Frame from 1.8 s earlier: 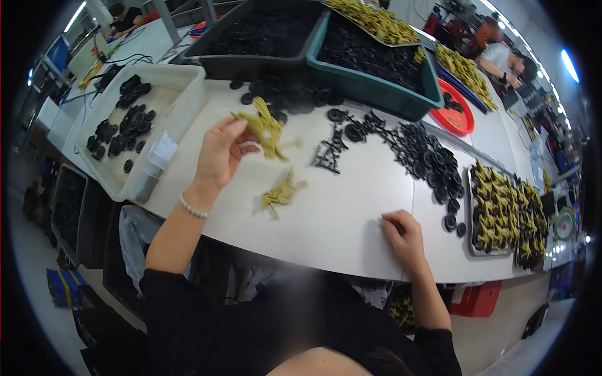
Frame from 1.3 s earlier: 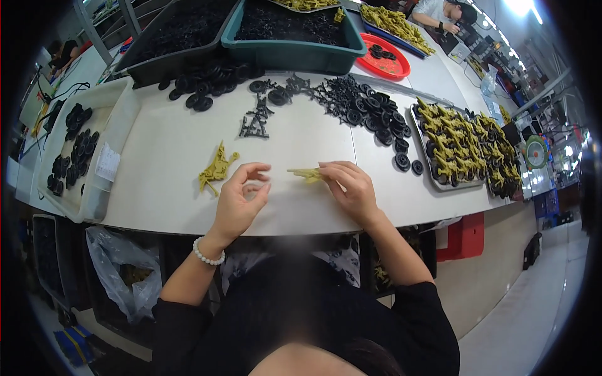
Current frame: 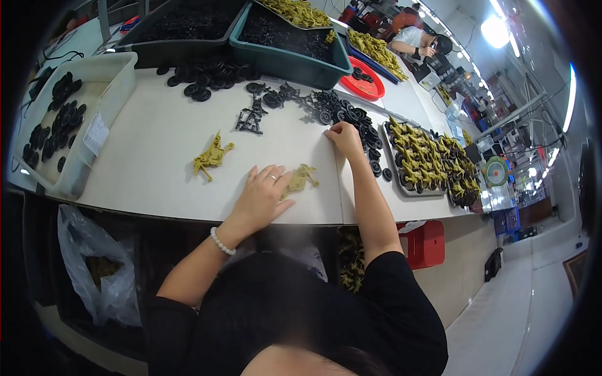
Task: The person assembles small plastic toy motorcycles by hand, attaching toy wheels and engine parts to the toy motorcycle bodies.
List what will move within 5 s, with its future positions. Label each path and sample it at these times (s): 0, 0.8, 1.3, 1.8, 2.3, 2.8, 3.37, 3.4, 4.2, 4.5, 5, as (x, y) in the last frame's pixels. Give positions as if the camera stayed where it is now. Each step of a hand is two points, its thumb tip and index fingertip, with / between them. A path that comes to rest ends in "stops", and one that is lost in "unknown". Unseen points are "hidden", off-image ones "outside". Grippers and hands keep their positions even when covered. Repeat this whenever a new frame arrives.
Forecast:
small black toy kickstand: (328, 133) (316, 196) (315, 197) (314, 197) (309, 196) (303, 194) stops
black toy handlebar: hidden hidden hidden hidden hidden (284, 98) (326, 165) (324, 166) (301, 177) (300, 180) (306, 173)
left hand: (290, 200)/(288, 176) (296, 206)/(300, 188) (296, 208)/(297, 190) (299, 208)/(298, 193) (288, 201)/(294, 184) (283, 200)/(290, 183) (288, 206)/(289, 179) stops
right hand: (327, 134)/(332, 130) (314, 200)/(314, 194) (312, 203)/(313, 199) (316, 200)/(316, 193) (320, 178)/(318, 171) (288, 104)/(285, 97) (329, 159)/(328, 153) (329, 162)/(330, 158) (306, 181)/(302, 179) (305, 184)/(302, 181) (325, 127)/(330, 114)

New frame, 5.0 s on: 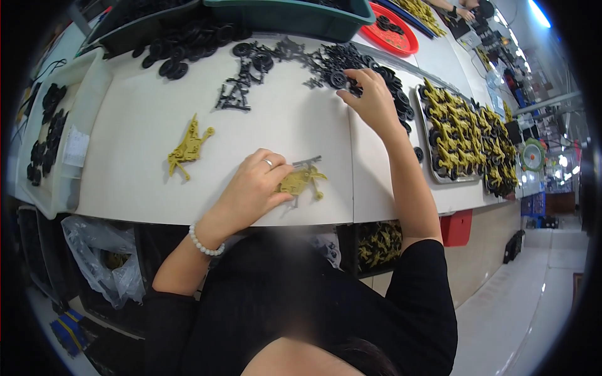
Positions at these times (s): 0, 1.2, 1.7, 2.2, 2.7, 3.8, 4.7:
yellow toy motorcycle body half: (189, 149) (189, 149) (189, 149) (189, 149) (189, 149) (240, 138) (301, 177)
black spoked toy wheel: (354, 86) (327, 187) (322, 194) (327, 193) (326, 199) (324, 190) (325, 194)
black spoked toy wheel: hidden (161, 64) (273, 197) stops
left hand: (288, 198)/(290, 169) (165, 75)/(163, 62) (271, 214)/(275, 185) (269, 210)/(272, 186) (269, 209)/(272, 185) (231, 153)/(236, 144) (285, 196)/(284, 169)
right hand: (341, 93)/(347, 75) (334, 198)/(326, 170) (329, 207)/(321, 179) (330, 206)/(325, 178) (330, 213)/(326, 183) (310, 188)/(316, 154) (319, 180)/(318, 160)

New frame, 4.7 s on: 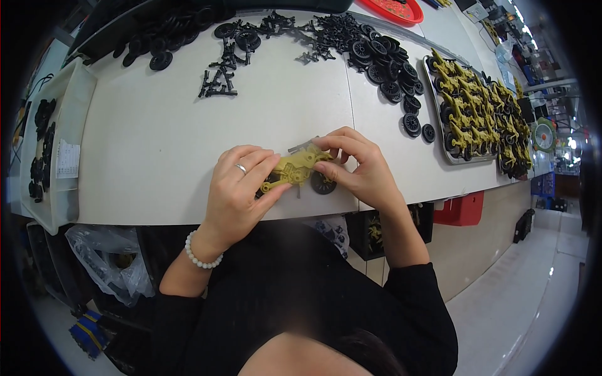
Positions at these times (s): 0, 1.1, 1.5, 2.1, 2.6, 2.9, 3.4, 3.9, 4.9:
yellow toy motorcycle body half: (296, 171) (291, 175) (289, 176) (290, 177) (288, 175) (289, 175) (293, 182) (266, 158) (308, 171)
yellow toy motorcycle body half: (294, 165) (289, 171) (289, 181) (290, 183) (288, 180) (290, 181) (297, 187) (268, 165) (309, 177)
small black toy kickstand: (299, 191) (294, 193) (296, 193) (299, 194) (301, 196) (301, 191) (302, 183) (302, 174) hidden
black toy handlebar: (303, 146) (304, 147) (311, 162) (316, 165) (308, 157) (302, 163) (289, 179) (241, 150) (292, 163)
black spoked toy wheel: (324, 181) (319, 186) (331, 176) (340, 178) (340, 171) (341, 172) (321, 157) (300, 141) (341, 172)
black spoked toy wheel: (264, 187) (265, 182) (252, 191) (254, 193) (252, 191) (249, 191) (264, 193) (280, 195) (295, 201)
left hand: (280, 186)/(275, 157) (277, 187)/(274, 162) (285, 192)/(280, 169) (288, 194)/(286, 174) (288, 192)/(286, 175) (286, 192)/(286, 168) (289, 200)/(289, 180) (270, 173)/(278, 159) (305, 188)/(303, 177)
right hand: (317, 166)/(313, 143) (304, 170)/(320, 151) (308, 182)/(318, 161) (310, 177)/(304, 166) (307, 169)/(307, 170) (309, 180)/(310, 163) (307, 188)/(299, 169) (300, 191)/(298, 159) (317, 188)/(315, 152)

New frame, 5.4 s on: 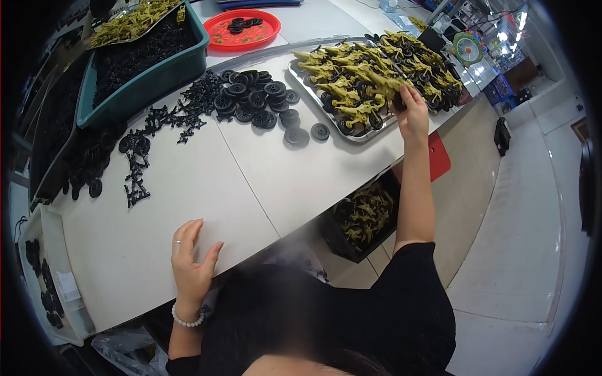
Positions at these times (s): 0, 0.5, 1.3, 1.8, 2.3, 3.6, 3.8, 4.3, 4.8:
yellow toy motorcycle body half: (384, 85) (321, 59) hidden hidden hidden hidden hidden hidden hidden
yellow toy motorcycle body half: (382, 88) (320, 62) hidden hidden hidden hidden hidden hidden hidden
black spoked toy wheel: (272, 125) (304, 65) hidden hidden hidden hidden hidden hidden hidden
handful of black toy wheels: hidden hidden (49, 288) (49, 288) (62, 291) (62, 283) (57, 286) (45, 294) (169, 220)
black spoked toy wheel: (140, 146) (140, 146) (140, 146) (140, 146) (140, 146) (140, 146) (140, 146) (149, 148) (121, 167)
left hand: (221, 246)/(203, 222) (221, 247)/(205, 228) (159, 259)/(136, 247) (53, 293)/(47, 300) (53, 299)/(53, 288) (56, 263)/(64, 264) (65, 269)/(69, 267) (41, 284)/(39, 281) (179, 231)/(174, 207)
right hand: (397, 86)/(394, 80) (325, 51)/(328, 51) (225, 234)/(213, 226) (205, 253)/(192, 248) (208, 255)/(200, 254) (191, 229)/(182, 224) (158, 157)/(158, 142) (146, 146)/(147, 136) (120, 168)/(116, 158)

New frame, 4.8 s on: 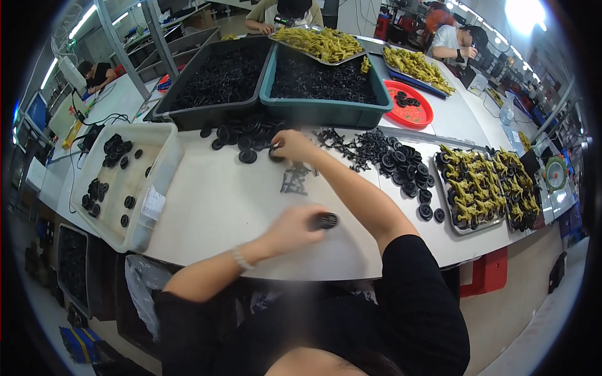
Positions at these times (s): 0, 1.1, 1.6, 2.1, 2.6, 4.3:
handful of black toy wheels: (323, 221) (381, 206) stops
handful of black toy handlebars: hidden hidden (212, 94) (212, 94) (214, 90) (227, 63)
left hand: (323, 233)/(329, 214) (339, 215)/(353, 196) (217, 90)/(204, 77) (225, 91)/(212, 77) (220, 93)/(210, 81) (238, 60)/(236, 54)
right hand: (276, 153)/(275, 144) (300, 133)/(295, 123) (384, 252)/(391, 233) (383, 258)/(390, 242) (382, 258)/(389, 245) (374, 255)/(377, 236)

